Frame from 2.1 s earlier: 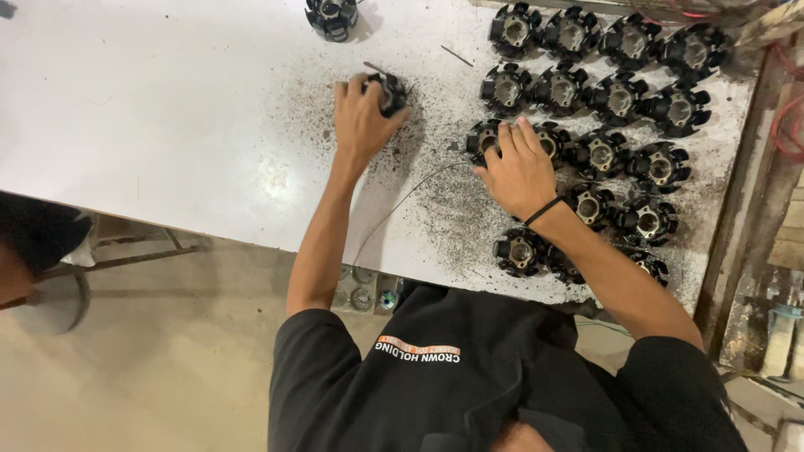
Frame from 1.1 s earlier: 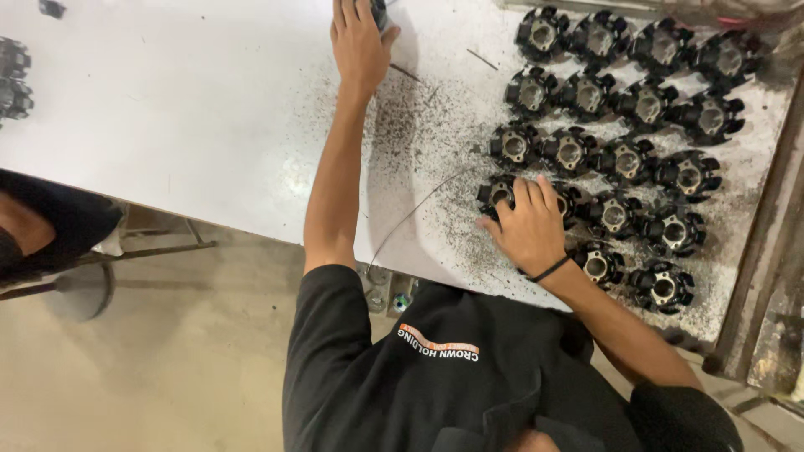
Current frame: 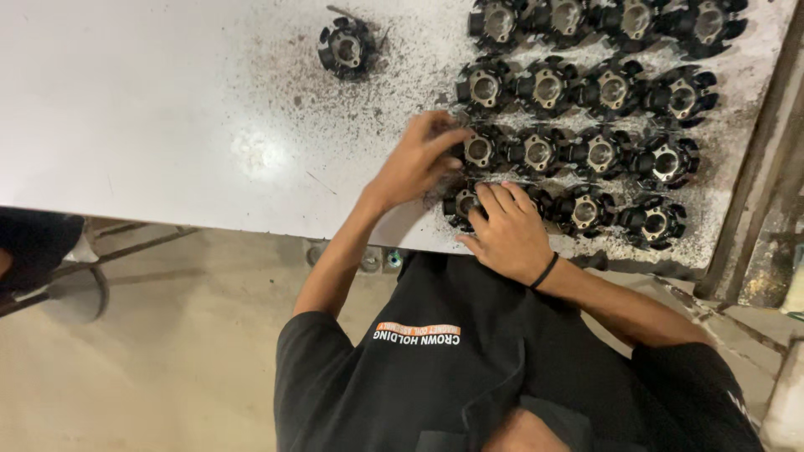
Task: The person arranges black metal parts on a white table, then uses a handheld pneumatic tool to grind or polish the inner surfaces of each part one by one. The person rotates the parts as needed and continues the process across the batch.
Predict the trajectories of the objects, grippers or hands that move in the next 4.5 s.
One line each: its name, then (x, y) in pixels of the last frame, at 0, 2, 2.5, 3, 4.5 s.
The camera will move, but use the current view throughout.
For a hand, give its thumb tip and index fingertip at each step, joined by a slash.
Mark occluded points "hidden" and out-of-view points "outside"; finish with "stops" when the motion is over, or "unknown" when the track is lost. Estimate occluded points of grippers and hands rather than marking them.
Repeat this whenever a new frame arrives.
blue-handled soldering iron: hidden hidden (774, 355) outside (698, 278)
thin solder wire: hidden hidden (647, 274) (616, 274) (653, 289)
left hand: (450, 159)/(458, 126) (350, 87)/(349, 82) (653, 261)/(685, 266) (627, 272)/(645, 271) (656, 280)/(679, 277)

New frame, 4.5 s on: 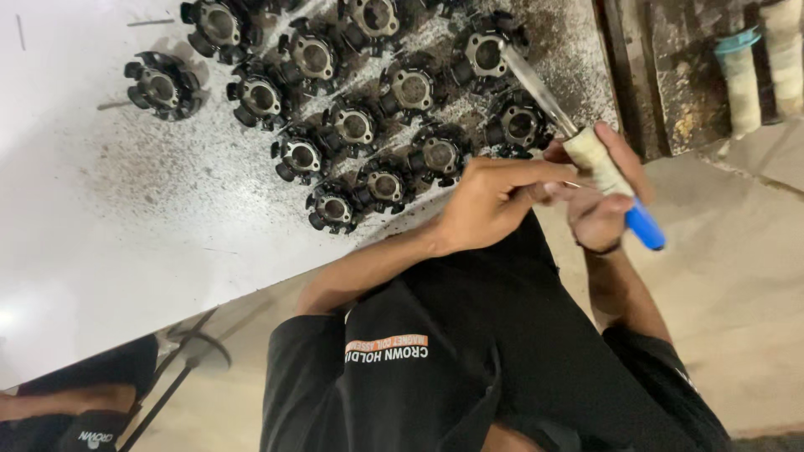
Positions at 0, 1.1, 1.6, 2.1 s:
blue-handled soldering iron: (595, 163) (629, 237) (647, 165) (639, 146)
thin solder wire: (572, 185) (503, 151) (482, 86) (477, 86)
left hand: (551, 187)/(570, 174) (500, 161)/(507, 147) (452, 102)/(473, 71) (459, 105)/(463, 84)
right hand: (620, 200)/(606, 126) (600, 227)/(616, 202) (648, 164)/(677, 147) (631, 142)/(660, 124)

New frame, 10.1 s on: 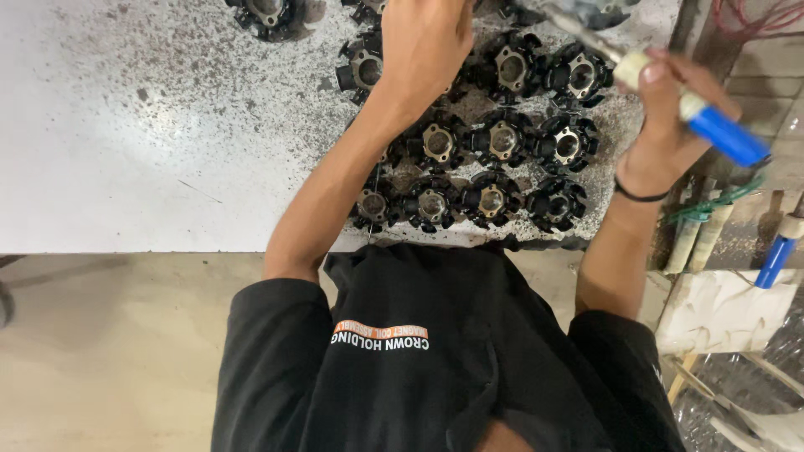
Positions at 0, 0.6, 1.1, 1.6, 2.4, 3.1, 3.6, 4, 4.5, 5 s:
blue-handled soldering iron: (660, 88) (591, 164) (590, 158) (588, 206) (563, 243) (549, 295) (545, 300) (538, 308) (547, 302) (567, 302)
thin solder wire: (381, 169) (368, 218) (370, 221) (375, 214) (384, 203) hidden hidden hidden hidden hidden
left hand: (462, 23)/(470, 6) (472, 90)/(481, 82) (479, 103)/(491, 91) (450, 116)/(469, 102) (466, 175)/(480, 157) (445, 215)/(463, 200) (454, 226)/(468, 213) (457, 226)/(471, 213) (456, 219)/(466, 208) (438, 213)/(453, 200)
right hand: (643, 83)/(662, 66) (580, 156)/(592, 135) (570, 145)/(585, 129) (588, 198)/(601, 183) (543, 227)/(560, 211) (540, 287)/(549, 271) (531, 291)/(543, 276) (522, 289)/(535, 278) (528, 282)/(545, 270) (554, 283)/(567, 269)

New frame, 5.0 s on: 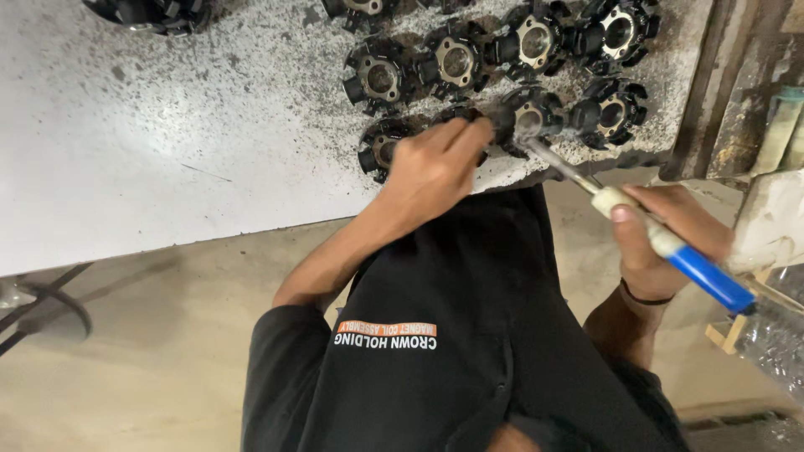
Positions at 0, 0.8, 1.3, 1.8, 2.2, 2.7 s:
blue-handled soldering iron: (638, 222) (538, 238) (589, 169) (573, 148) (546, 157) (599, 83)
left hand: (467, 145)/(482, 126) (428, 177)/(441, 159) (383, 176)/(391, 155) (418, 105)/(430, 81) (429, 110)/(438, 85) (372, 66)/(385, 38)
right hand: (618, 202)/(634, 183) (518, 227)/(533, 208) (585, 174)/(585, 149) (576, 149)/(582, 122) (531, 153)/(540, 121) (604, 85)/(624, 58)

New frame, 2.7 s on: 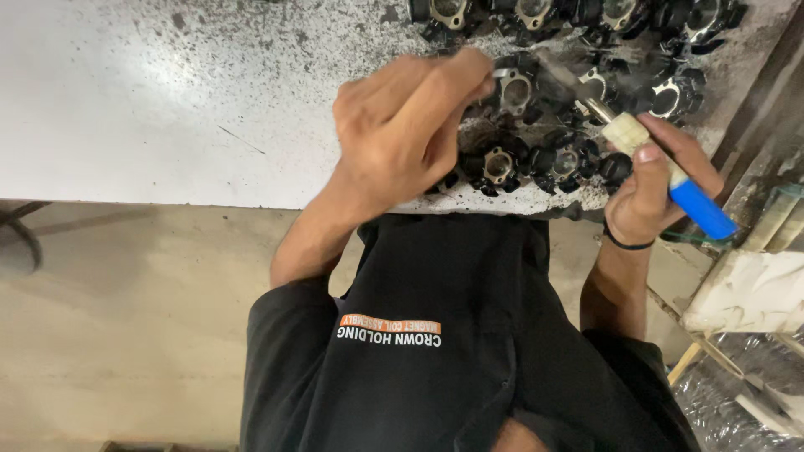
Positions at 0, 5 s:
blue-handled soldering iron: (643, 148) outside
right hand: (648, 152)/(671, 132) outside

